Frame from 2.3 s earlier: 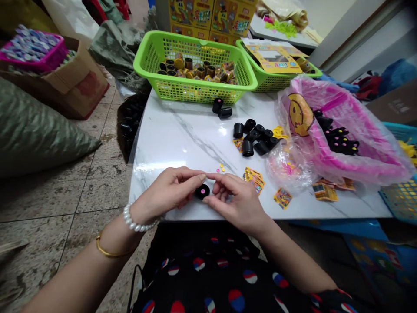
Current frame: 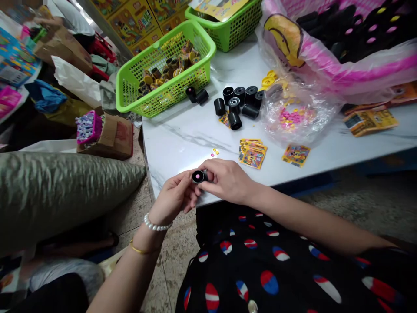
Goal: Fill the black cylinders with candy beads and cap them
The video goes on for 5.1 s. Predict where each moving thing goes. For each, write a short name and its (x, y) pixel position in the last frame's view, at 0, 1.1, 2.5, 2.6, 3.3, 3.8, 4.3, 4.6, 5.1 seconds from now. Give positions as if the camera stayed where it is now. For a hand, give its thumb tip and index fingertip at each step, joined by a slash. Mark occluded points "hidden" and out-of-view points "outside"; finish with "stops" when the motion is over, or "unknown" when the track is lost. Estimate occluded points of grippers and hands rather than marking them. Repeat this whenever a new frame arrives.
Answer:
black cylinder with pink center: (199, 177) (204, 178) (195, 188) (195, 188) (183, 193) (191, 191) (190, 187) (200, 183) hidden
left hand: (196, 174)/(200, 180) (203, 174)/(209, 183) (209, 189)/(194, 175) (207, 190)/(197, 174) (192, 190)/(183, 182) (195, 193)/(192, 178) (201, 191)/(192, 174) (206, 188)/(200, 172) (202, 167)/(203, 156)
right hand: (203, 184)/(199, 176) (205, 182)/(203, 177) (192, 182)/(193, 189) (192, 183)/(191, 189) (180, 189)/(175, 190) (188, 197)/(183, 191) (185, 174)/(182, 193) (195, 201)/(187, 177) (271, 69)/(252, 59)

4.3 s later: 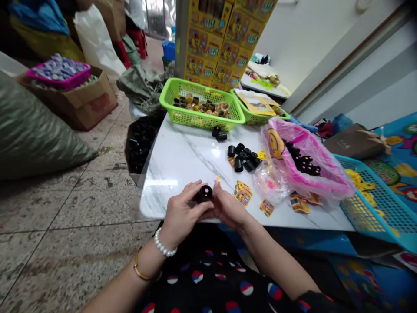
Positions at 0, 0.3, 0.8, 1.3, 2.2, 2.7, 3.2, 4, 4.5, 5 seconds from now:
black cylinder with pink center: (205, 194) (217, 194) hidden hidden hidden hidden hidden hidden hidden hidden
black plastic cylinder: (238, 164) (238, 164) (238, 164) (212, 176) (207, 191) (211, 196) stops
left hand: (210, 201)/(208, 184) (215, 201)/(219, 185) (218, 183)/(220, 175) (218, 183)/(216, 165) (209, 195)/(211, 182) (209, 199)/(211, 188) stops
right hand: (215, 181)/(191, 196) (211, 206)/(212, 184) (279, 152)/(272, 142) (224, 181)/(217, 167) (217, 190)/(217, 193) (220, 192)/(218, 193) (217, 192)/(212, 191) (212, 191)/(217, 192) stops

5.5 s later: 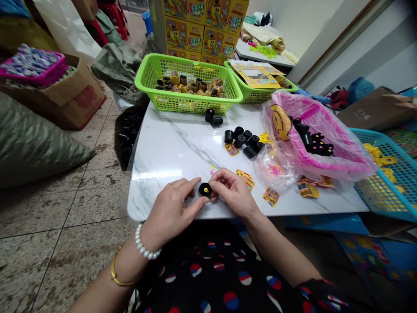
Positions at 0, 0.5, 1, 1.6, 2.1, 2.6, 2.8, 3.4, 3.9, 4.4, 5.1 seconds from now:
black plastic cylinder: (205, 190) (205, 189) (213, 189) (195, 190) (194, 189) (191, 192) (191, 191) (191, 193) stops
small yellow bead: (206, 190) (206, 193) (212, 191) (211, 190) (210, 189) (210, 188) (210, 188) (209, 187) (191, 193) stops
left hand: (206, 198)/(204, 183) (208, 198)/(209, 181) (204, 187)/(211, 176) (203, 196)/(199, 182) (200, 197)/(196, 180) (200, 197)/(195, 185) (199, 197)/(196, 183) (197, 196)/(194, 187) (195, 196)/(194, 190) stops
right hand: (209, 184)/(211, 184) (216, 185)/(216, 181) (213, 197)/(205, 183) (215, 190)/(212, 190) (221, 189)/(215, 186) (212, 189)/(212, 192) (214, 186)/(213, 188) (213, 186)/(212, 188) (196, 192)/(193, 194) stops

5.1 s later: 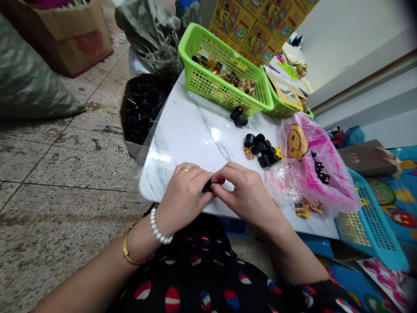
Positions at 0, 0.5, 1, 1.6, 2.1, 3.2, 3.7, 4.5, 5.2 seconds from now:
black plastic cylinder: (208, 185) (214, 183) (217, 185) (261, 162) hidden hidden hidden hidden hidden
black plastic cylinder: (249, 140) (249, 140) (249, 140) (249, 140) (249, 140) (216, 177) (217, 179) stops
small yellow bead: (214, 182) (214, 181) (234, 171) (258, 159) hidden hidden hidden hidden hidden
small yellow bead: (231, 164) (231, 164) (231, 164) (231, 164) (231, 164) (231, 164) (231, 164) (223, 182) (221, 181)
left hand: (214, 189)/(215, 182) (212, 192)/(214, 166) (226, 181)/(214, 181) (240, 165)/(221, 167) (258, 143)/(246, 145) (217, 188)/(221, 171) (215, 188)/(220, 174) (218, 187)/(221, 175) (219, 186)/(220, 175)
right hand: (216, 183)/(214, 184) (216, 197)/(219, 172) (214, 190)/(213, 177) (261, 171)/(263, 158) (252, 173)/(248, 166) (236, 164)/(233, 166) (240, 181)/(234, 178) (228, 180)/(225, 180) (224, 181)/(221, 184)

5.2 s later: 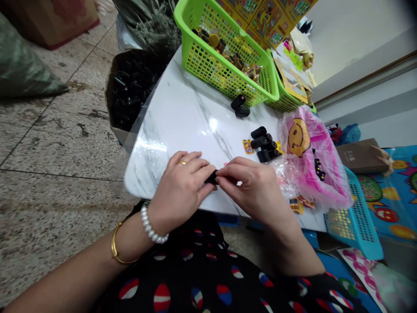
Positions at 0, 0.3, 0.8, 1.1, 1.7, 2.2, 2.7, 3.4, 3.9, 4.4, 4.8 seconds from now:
black plastic cylinder: (212, 177) (211, 176) (214, 177) (223, 177) (233, 179) (243, 185) (240, 187) (335, 143) hidden hidden hidden
black plastic cylinder: (259, 143) (259, 143) (259, 143) (259, 143) (259, 143) (259, 143) (259, 143) (257, 139) (233, 136) (207, 166) (207, 172)
left hand: (215, 184)/(216, 171) (214, 184)/(217, 172) (212, 184)/(217, 172) (220, 180)/(219, 161) (229, 178)/(220, 177) (234, 176)/(219, 180) (235, 164)/(221, 189) (269, 141)/(263, 132) (249, 138)/(248, 131) (216, 174)/(218, 163) (212, 182)/(214, 166)
right hand: (220, 178)/(217, 181) (221, 178)/(219, 182) (229, 179)/(226, 169) (216, 190)/(217, 167) (218, 182)/(217, 176) (223, 188)/(223, 174) (223, 194)/(220, 182) (326, 148)/(338, 137) (231, 168)/(227, 167) (220, 176)/(219, 179) (221, 175)/(218, 172)

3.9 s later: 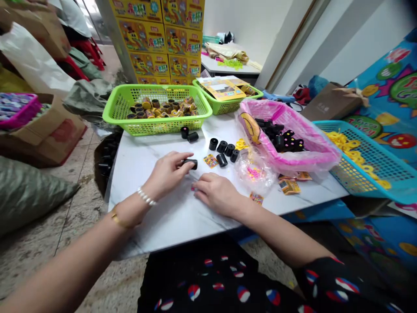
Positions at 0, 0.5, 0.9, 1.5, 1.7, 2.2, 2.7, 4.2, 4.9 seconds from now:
black plastic cylinder: (190, 164) (176, 203) (180, 207) (183, 208) (184, 209) (185, 209) (181, 210) stops
left hand: (194, 164)/(195, 157) (175, 211)/(174, 200) (177, 218)/(173, 203) (179, 219)/(176, 206) (181, 219)/(176, 206) (178, 218)/(175, 206) (176, 220)/(173, 205) (185, 204)/(176, 208) (187, 205)/(177, 212)
right hand: (196, 194)/(196, 193) (189, 206)/(192, 208) (188, 205)/(186, 203) (176, 211)/(174, 212) (176, 211)/(173, 212) (178, 211)/(176, 212) (177, 216)/(174, 211) (178, 217)/(173, 200) (181, 218)/(170, 206)

